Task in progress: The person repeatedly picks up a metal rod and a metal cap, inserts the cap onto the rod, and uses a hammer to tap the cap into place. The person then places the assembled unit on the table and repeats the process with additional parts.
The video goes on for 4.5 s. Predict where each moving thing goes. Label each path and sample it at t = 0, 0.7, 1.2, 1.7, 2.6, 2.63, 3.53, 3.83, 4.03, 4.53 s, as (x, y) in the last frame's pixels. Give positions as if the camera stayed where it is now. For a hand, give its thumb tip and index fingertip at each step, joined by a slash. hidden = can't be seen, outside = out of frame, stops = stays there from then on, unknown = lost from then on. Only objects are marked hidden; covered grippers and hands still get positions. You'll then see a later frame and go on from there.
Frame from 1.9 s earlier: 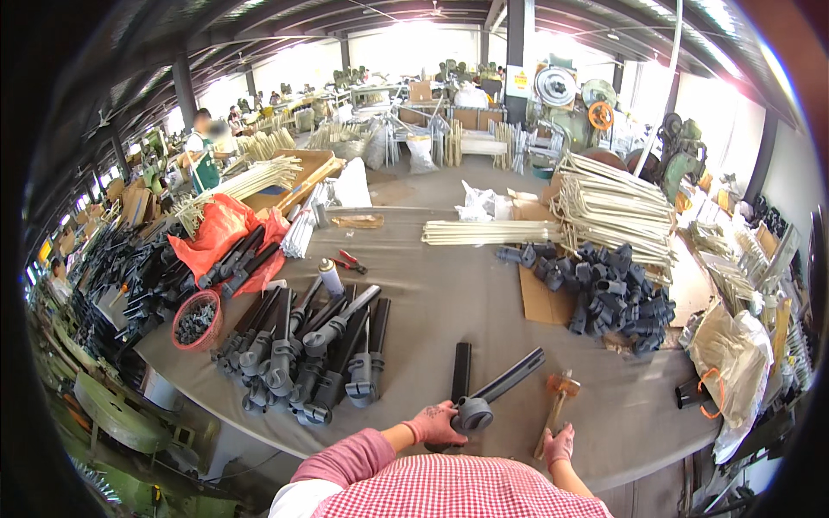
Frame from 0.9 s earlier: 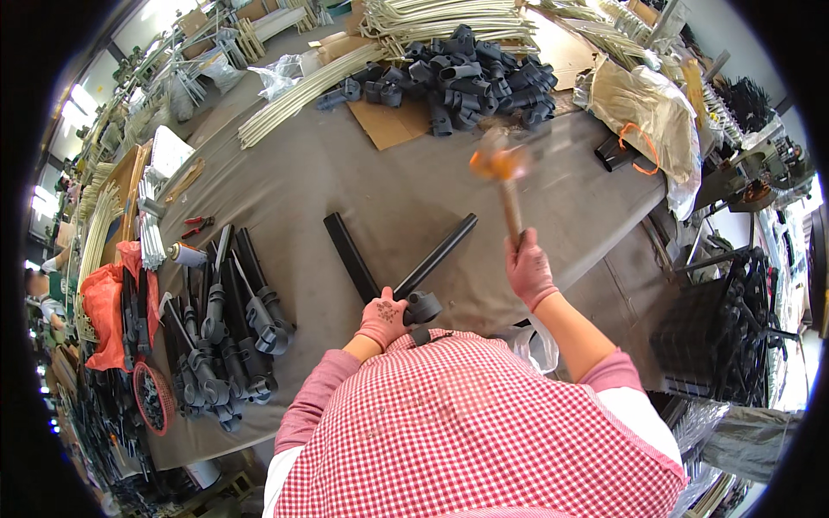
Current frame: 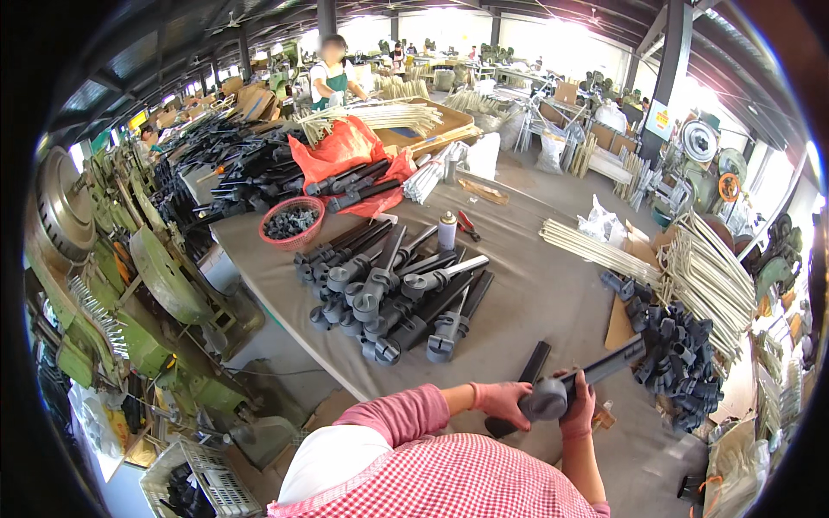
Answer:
black slotted metal tube: (596, 370) (487, 352) (469, 347) (432, 323) (433, 321) (433, 324) (467, 350) (456, 354) (461, 348) (490, 348)
gray round-headed cap: (544, 400) (470, 236) (423, 211) (333, 148) (394, 220) (394, 221) (425, 241) (436, 230) (439, 222) (474, 230)
left hand: (528, 424)/(530, 406) (489, 248)/(492, 244) (431, 208)/(439, 211) (348, 143)/(346, 141) (404, 230)/(411, 220) (405, 234)/(416, 225) (443, 252)/(456, 242) (450, 248)/(463, 241) (453, 235)/(463, 232) (485, 240)/(497, 242)
right hand: (579, 377)/(574, 376) (468, 395)/(480, 373) (459, 385)/(467, 374) (426, 357)/(433, 347) (420, 360)/(431, 347) (418, 363)/(430, 350) (447, 387)/(459, 371) (437, 394)/(451, 375) (444, 385)/(457, 367) (469, 370)/(478, 364)

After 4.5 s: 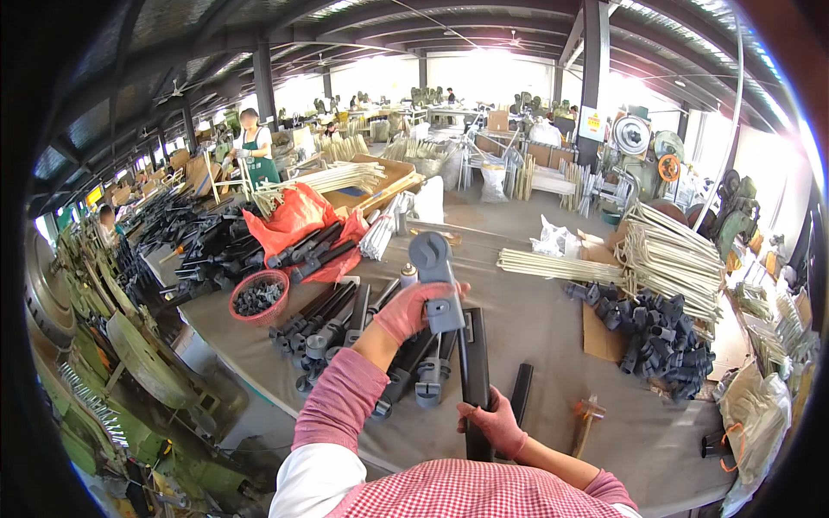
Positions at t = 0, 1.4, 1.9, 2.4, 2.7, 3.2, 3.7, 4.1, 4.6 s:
orange-headed mallet with wooden handle: (584, 425) (584, 425) (584, 425) (593, 420) (642, 377) (588, 405) (571, 414) stops
black slotted metal tube: (475, 381) (548, 414) (573, 401) (561, 405) (545, 413) (546, 414) (570, 365) (511, 379) (495, 379)
gray round-headed cap: (437, 278) (495, 420) (538, 419) (523, 427) (514, 442) (528, 440) (531, 400) (431, 280) (435, 272)
left hand: (448, 286)/(459, 284) (487, 445)/(490, 436) (535, 449)/(534, 433) (525, 451)/(522, 436) (506, 461)/(503, 445) (514, 460)/(515, 444) (529, 430)/(534, 403) (448, 281)/(452, 273) (450, 271)/(458, 263)
right hand: (461, 404)/(468, 398) (602, 383)/(596, 389) (600, 452)/(609, 454) (572, 450)/(584, 445) (625, 397)/(619, 409) (581, 411)/(581, 422) (548, 371)/(552, 378) (519, 410)/(487, 378) (489, 391)/(490, 374)

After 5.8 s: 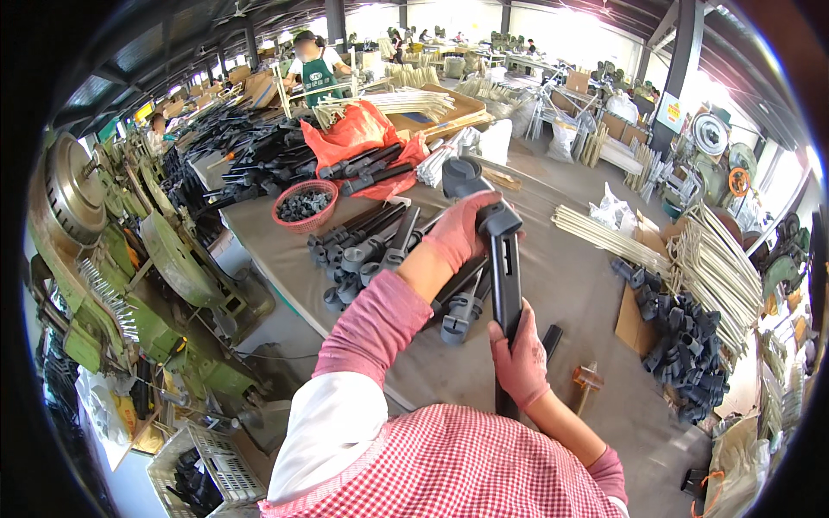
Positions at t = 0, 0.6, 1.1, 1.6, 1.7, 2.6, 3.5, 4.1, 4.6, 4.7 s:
black slotted metal tube: (506, 315) (497, 327) (493, 326) (493, 320) (489, 327) (521, 328) (497, 332) (490, 337) (568, 357) (574, 358)
gray round-headed cap: (478, 196) (471, 214) (485, 213) (474, 212) (462, 184) (480, 172) (488, 207) (490, 214) (438, 219) (511, 325)
left hand: (497, 194)/(504, 201) (489, 221)/(497, 222) (498, 227)/(503, 228) (488, 218)/(492, 219) (480, 184)/(482, 187) (495, 174)/(508, 175) (502, 219)/(508, 212) (504, 230)/(507, 229) (457, 223)/(469, 223) (516, 335)/(525, 335)
right hand: (490, 331)/(523, 300) (478, 334)/(499, 315) (473, 344)/(501, 317) (477, 344)/(499, 321) (473, 342)/(494, 322) (501, 339)/(518, 321) (476, 348)/(489, 333) (472, 354)/(479, 340) (556, 347)/(556, 347) (585, 335)/(580, 343)

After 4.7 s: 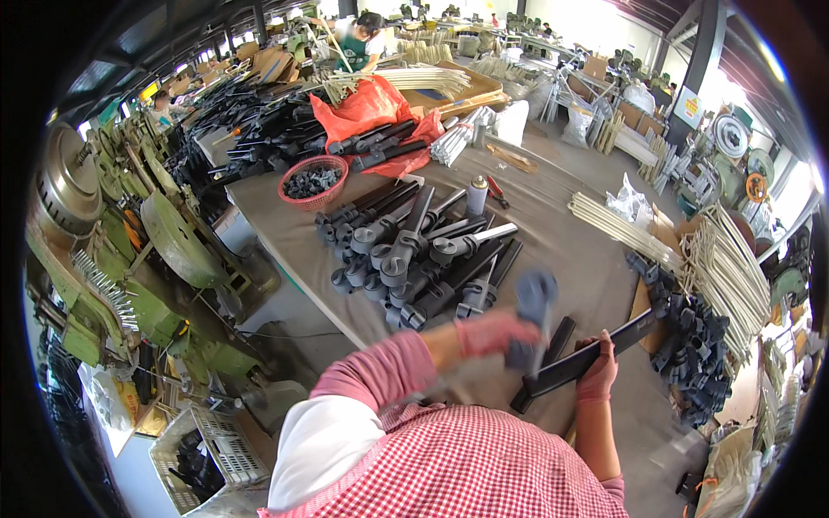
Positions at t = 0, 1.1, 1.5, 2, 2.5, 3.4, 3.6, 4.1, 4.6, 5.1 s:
orange-headed mallet with wooden handle: (571, 433) (614, 432) (642, 414) (616, 422) (623, 417) (623, 417) (623, 417) (623, 417) (623, 417) (611, 418)
black slotted metal tube: (589, 356) (598, 404) (593, 400) (595, 387) (576, 337) (525, 338) (534, 336) (529, 336) (622, 359) (610, 385)
gray round-headed cap: (530, 320) (561, 421) (551, 420) (564, 405) (513, 241) (523, 209) (515, 208) (542, 208) (541, 355) (567, 392)
left hand: (535, 332)/(543, 331) (529, 429)/(535, 413) (517, 426)/(525, 408) (534, 421)/(539, 406) (518, 243)/(524, 243) (534, 222)/(540, 222) (530, 211)/(536, 210) (550, 223)/(559, 225) (537, 354)/(544, 370) (549, 411)/(547, 408)
right hand: (602, 333)/(596, 341) (603, 441)/(594, 448) (625, 430)/(617, 437) (596, 432)/(595, 441) (560, 337)/(564, 330) (508, 355)/(511, 350) (515, 349)/(519, 342) (501, 359)/(509, 350) (598, 370)/(588, 359) (584, 425)/(601, 433)

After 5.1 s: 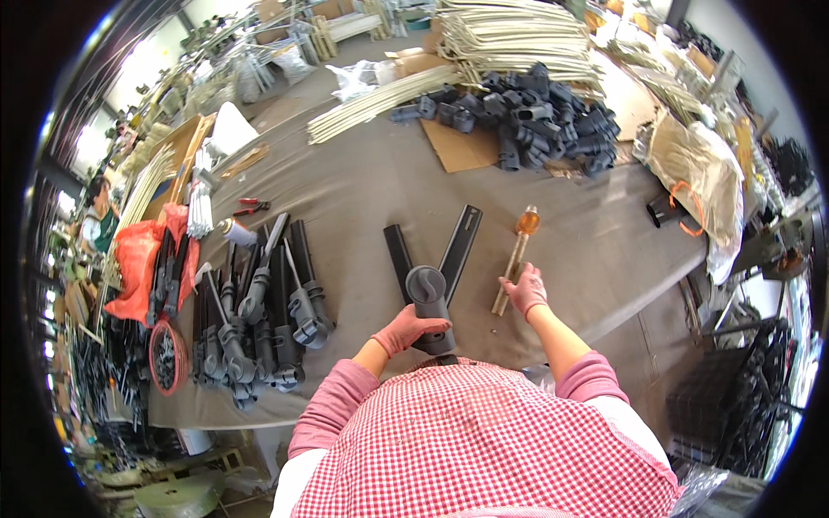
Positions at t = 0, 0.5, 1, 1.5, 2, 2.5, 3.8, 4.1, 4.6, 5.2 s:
orange-headed mallet with wooden handle: (518, 251) (497, 244) (504, 235) (497, 245) stops
black slotted metal tube: (455, 262) (463, 281) (436, 265) (373, 266) (335, 313) (381, 324) (206, 304) stops
gray round-headed cap: (430, 304) (437, 312) (412, 299) (243, 297) (195, 273) (274, 310) (208, 358) stops
black slotted metal tube: (400, 263) (400, 263) (400, 263) (400, 263) (400, 263) (400, 263) (413, 282) (407, 261) (396, 292) (423, 278)
left hand: (446, 323)/(445, 318) (450, 328)/(451, 327) (433, 305)/(441, 312) (250, 286)/(257, 274) (209, 271)/(215, 257) (288, 307)/(303, 310) (241, 353)/(254, 344) (277, 341)/(290, 333) (416, 305)/(411, 300) (425, 280)/(428, 290)
right hand: (504, 279)/(528, 267) (494, 253)/(503, 269) (499, 249)/(515, 241) (344, 273)/(353, 270) (313, 364)/(320, 340) (368, 328)/(374, 316) (422, 321)/(413, 319) (403, 282)/(403, 262) (473, 170)/(485, 167) (453, 184)/(445, 188)

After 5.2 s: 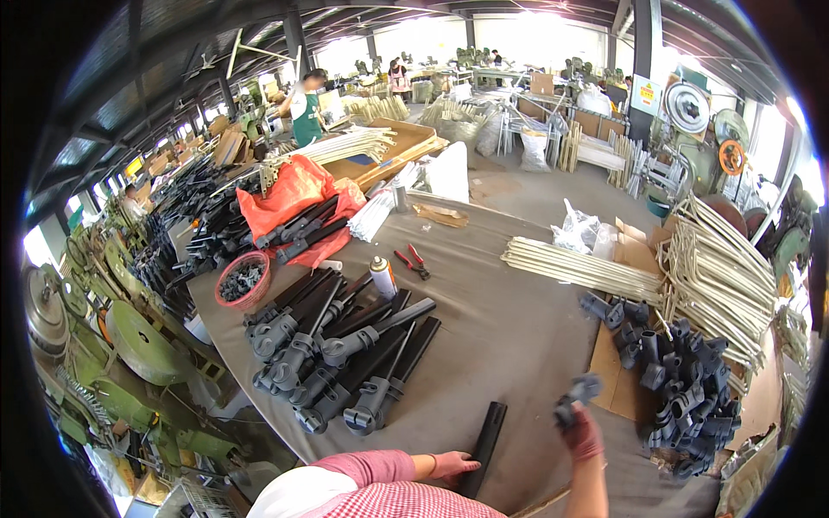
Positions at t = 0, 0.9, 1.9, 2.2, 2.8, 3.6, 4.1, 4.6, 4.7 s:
orange-headed mallet with wooden handle: (552, 500) (552, 500) (552, 500) (552, 500) (552, 500) (584, 511) (584, 506) (555, 501) (553, 495)
black slotted metal tube: (483, 449) (435, 462) (320, 468) (322, 472) (488, 499) (515, 492) (512, 489) (505, 487) (499, 481)
gray round-headed cap: (576, 400) (355, 374) (293, 340) (297, 342) (339, 377) (475, 499) (468, 499) (468, 493) (462, 483)
left hand: (482, 460)/(476, 463) (357, 380)/(376, 373) (304, 360)/(324, 355) (308, 368)/(329, 364) (343, 383)/(362, 383) (451, 511)/(459, 493) (443, 502)/(453, 488) (449, 506)/(457, 487) (455, 506)/(460, 488)
right hand: (577, 408)/(568, 404) (435, 472)/(447, 463) (349, 505)/(362, 500) (350, 502)/(360, 495) (499, 472)/(504, 472) outside outside outside (526, 512)/(544, 516)

